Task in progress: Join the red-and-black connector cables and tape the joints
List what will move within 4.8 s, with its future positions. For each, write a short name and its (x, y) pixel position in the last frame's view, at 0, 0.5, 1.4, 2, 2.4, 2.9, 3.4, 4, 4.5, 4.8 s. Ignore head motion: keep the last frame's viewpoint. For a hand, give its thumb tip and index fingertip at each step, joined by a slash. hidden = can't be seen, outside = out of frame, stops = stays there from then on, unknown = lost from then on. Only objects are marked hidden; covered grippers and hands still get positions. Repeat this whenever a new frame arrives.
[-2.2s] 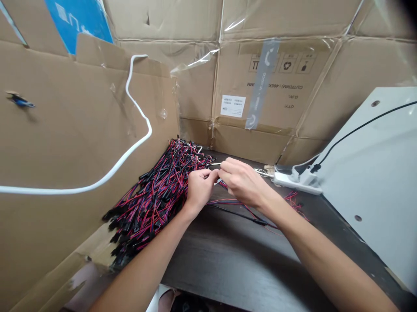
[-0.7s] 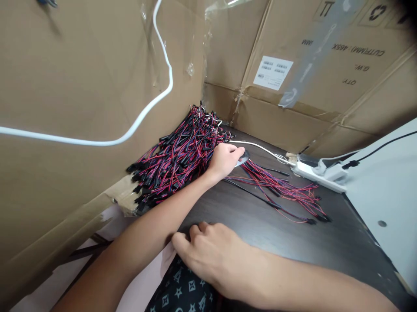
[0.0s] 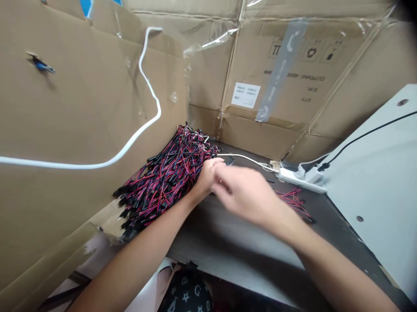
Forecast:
left hand: (226, 164)/(226, 172) (235, 174)/(238, 165) (231, 166)/(231, 162) (230, 169)/(231, 167) (231, 173)/(235, 161) (229, 171)/(231, 164) (230, 169)/(223, 162) (222, 169)/(220, 165) (224, 171)/(226, 168) (224, 172)/(226, 168)
right hand: (220, 188)/(220, 188) (238, 163)/(230, 152) (238, 165)/(242, 166) (233, 168)/(229, 165) (237, 168)/(233, 166) (234, 171)/(232, 175) (233, 172)/(231, 175) (225, 184)/(220, 192) (214, 262)/(184, 258) (218, 263)/(214, 270)

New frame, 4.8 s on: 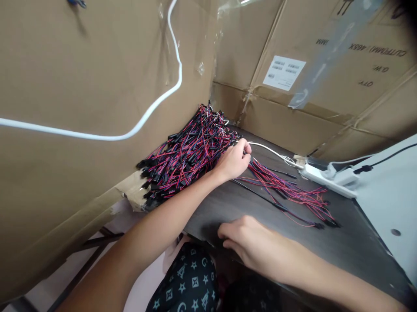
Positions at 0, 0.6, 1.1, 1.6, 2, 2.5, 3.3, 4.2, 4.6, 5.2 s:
black electrical tape roll: (245, 153) (246, 154) (249, 157) (250, 158) (250, 157) (250, 159) (252, 164) stops
left hand: (246, 157)/(249, 154) (247, 158)/(252, 154) (249, 160)/(254, 156) (249, 161)/(255, 157) (249, 161)/(255, 157) (249, 163)/(255, 159) (250, 165)/(256, 164) stops
right hand: (234, 244)/(228, 249) (232, 243)/(226, 255) (227, 252)/(213, 238) (233, 257)/(218, 256) (216, 252)/(218, 244) (208, 249)/(207, 255) (209, 244)/(197, 232) (208, 246)/(206, 243) (216, 241)/(215, 235) (222, 255)/(222, 261)

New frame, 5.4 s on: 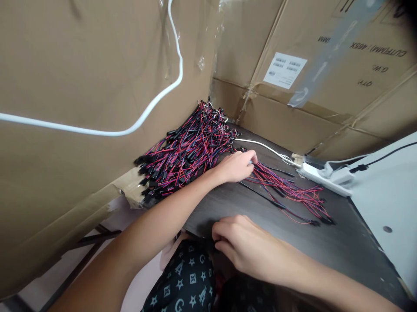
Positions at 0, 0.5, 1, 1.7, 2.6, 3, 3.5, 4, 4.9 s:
black electrical tape roll: (251, 162) (251, 163) (251, 163) (252, 164) (254, 157) (258, 158) (262, 164) (263, 160) (260, 165)
left hand: (249, 165)/(255, 163) (249, 166)/(255, 164) (250, 166)/(255, 165) (250, 168)/(255, 166) (255, 171)/(261, 150) (261, 176)/(268, 153) (264, 174)/(270, 157) (267, 168)/(271, 161) (260, 171)/(266, 168)
right hand: (222, 245)/(220, 250) (222, 246)/(222, 252) (218, 249)/(213, 230) (209, 241)/(199, 222) (270, 164)/(267, 145) (268, 165)/(263, 150) (272, 161)/(276, 157) (276, 162)/(283, 163) (265, 169)/(259, 164)

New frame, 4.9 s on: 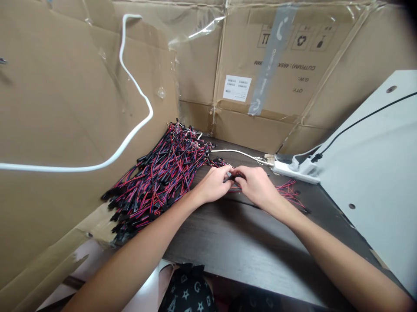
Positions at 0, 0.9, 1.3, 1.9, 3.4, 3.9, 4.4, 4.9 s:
black electrical tape roll: (232, 175) (228, 175) (227, 174) (217, 170) (220, 167) (220, 168) (221, 168) (227, 169)
left hand: (232, 182)/(238, 178) (230, 178)/(233, 175) (231, 177)/(231, 174) (222, 167)/(220, 164) (225, 172)/(226, 171) (224, 173)/(226, 173) (225, 173)/(227, 173) (225, 176)/(229, 162)
right hand: (238, 179)/(232, 175) (237, 180)/(235, 183) (235, 179)/(233, 184) (232, 194)/(225, 201) (226, 272)/(207, 268) (226, 286)/(201, 280) (222, 279)/(200, 260) (236, 175)/(231, 167)

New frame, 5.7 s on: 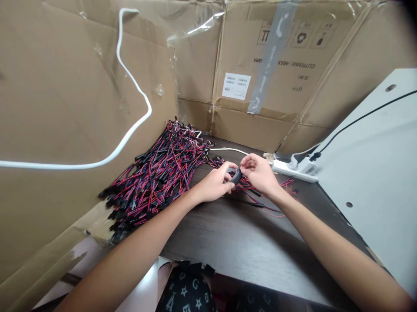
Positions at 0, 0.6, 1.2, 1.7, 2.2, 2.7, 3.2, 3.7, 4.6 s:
black electrical tape roll: (234, 175) (229, 173) (228, 176) (226, 175) (229, 176) (226, 179) (213, 165) (216, 171) (217, 172)
left hand: (231, 186)/(238, 171) (229, 178)/(234, 170) (226, 180)/(235, 173) (231, 181)/(230, 175) (228, 179)/(226, 185) (227, 178)/(225, 187) (217, 166)/(211, 176) (219, 171)/(216, 181) (220, 174)/(216, 182)
right hand: (241, 171)/(241, 166) (240, 174)/(242, 170) (236, 177)/(232, 172) (235, 178)/(234, 178) (235, 180)/(231, 177) (236, 181)/(235, 190) (232, 181)/(232, 190) (224, 206)/(210, 207) (233, 269)/(213, 281)

